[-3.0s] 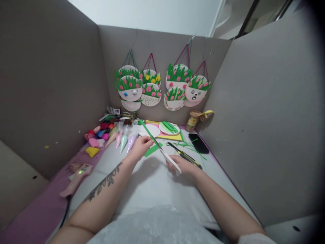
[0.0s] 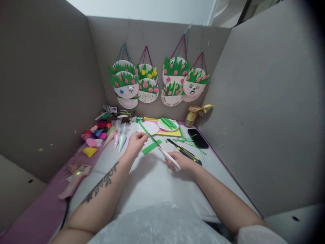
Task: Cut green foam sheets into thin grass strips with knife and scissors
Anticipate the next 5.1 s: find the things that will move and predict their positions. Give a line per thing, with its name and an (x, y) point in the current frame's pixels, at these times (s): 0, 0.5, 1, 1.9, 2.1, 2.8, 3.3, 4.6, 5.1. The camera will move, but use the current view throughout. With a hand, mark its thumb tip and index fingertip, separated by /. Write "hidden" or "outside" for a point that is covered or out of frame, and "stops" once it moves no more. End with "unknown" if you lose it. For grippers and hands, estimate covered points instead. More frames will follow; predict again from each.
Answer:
thin green foam strip: (149, 134) (149, 134) (150, 135) (151, 137) (151, 137) (153, 139) (153, 140) (155, 144) (155, 145)

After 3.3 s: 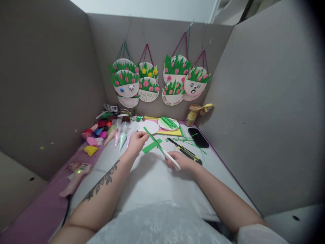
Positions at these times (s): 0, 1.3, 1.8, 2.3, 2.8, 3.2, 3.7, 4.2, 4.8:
white-handled scissors: (168, 155) (166, 154) (166, 155) (167, 154) (168, 154) (168, 153) (165, 146) (168, 146) (170, 146)
thin green foam strip: (153, 139) (156, 143) (155, 144) (156, 145) (156, 146) (156, 148) (156, 146) (156, 144) (150, 135)
right hand: (171, 166)/(169, 164) (171, 166)/(167, 164) (170, 166)/(168, 164) (171, 165)/(169, 164) (172, 164)/(170, 163) (172, 164)/(171, 163) (167, 156)/(171, 156) (167, 152)/(169, 152) (167, 151)/(169, 152)

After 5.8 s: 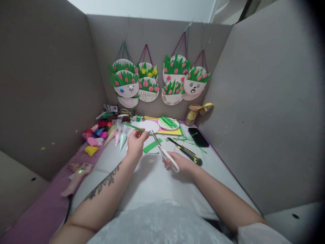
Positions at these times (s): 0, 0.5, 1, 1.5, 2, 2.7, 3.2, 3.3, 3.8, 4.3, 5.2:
thin green foam strip: (137, 128) (136, 129) (136, 129) (136, 128) (137, 128) (140, 129) (139, 128) (139, 129) (138, 128) (148, 131) (167, 153)
left hand: (148, 131)/(144, 130) (148, 132)/(143, 130) (147, 132)/(143, 130) (148, 132)/(144, 130) (148, 132)/(144, 130) (148, 132)/(143, 132) (148, 132)/(143, 133) (148, 132)/(143, 133) (147, 131)/(142, 133) (153, 135)/(150, 136) (169, 152)/(167, 158)
right hand: (167, 166)/(165, 162) (168, 166)/(166, 163) (169, 167)/(165, 163) (170, 167)/(166, 163) (170, 167)/(168, 164) (170, 166)/(168, 163) (170, 165)/(169, 163) (171, 165)/(169, 163) (170, 162)/(170, 161) (170, 151)/(170, 150) (168, 148)/(172, 154)

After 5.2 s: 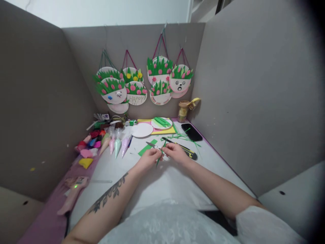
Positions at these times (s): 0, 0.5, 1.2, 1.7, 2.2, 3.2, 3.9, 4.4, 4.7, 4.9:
thin green foam strip: (161, 153) (166, 147) (166, 145) (165, 144) (165, 144) (163, 145) (171, 149) (162, 149) hidden hidden
left hand: (163, 152)/(162, 158) (160, 155)/(159, 159) (159, 155)/(160, 158) (158, 154)/(160, 156) (156, 153)/(158, 154) (152, 150)/(153, 152) (159, 153)/(158, 156) (151, 150)/(152, 152) (146, 149)/(147, 152) (151, 155)/(152, 158)
right hand: (161, 149)/(166, 154) (172, 139)/(174, 142) (162, 148)/(167, 153) (162, 147)/(167, 152) (163, 145)/(168, 150) (173, 138)/(175, 142) (162, 151)/(164, 151) (171, 147)/(172, 148) unknown

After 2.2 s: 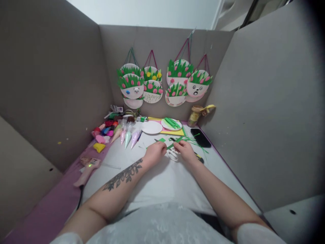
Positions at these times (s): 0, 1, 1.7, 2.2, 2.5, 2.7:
thin green foam strip: (174, 143) (172, 144) (180, 149) (170, 148) hidden hidden
left hand: (165, 150)/(166, 152) (161, 147)/(162, 149) (167, 150)/(166, 153) (159, 146)/(160, 149) (156, 145)/(156, 148) (160, 151)/(160, 154)
right hand: (173, 143)/(177, 149) (183, 139)/(184, 143) (171, 149)/(172, 150) (179, 148)/(180, 148) unknown

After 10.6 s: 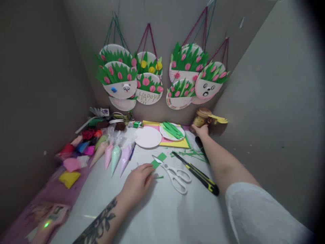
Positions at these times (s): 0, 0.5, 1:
right hand: (192, 126)/(204, 124) (192, 126)/(200, 125) (182, 139)/(184, 138)

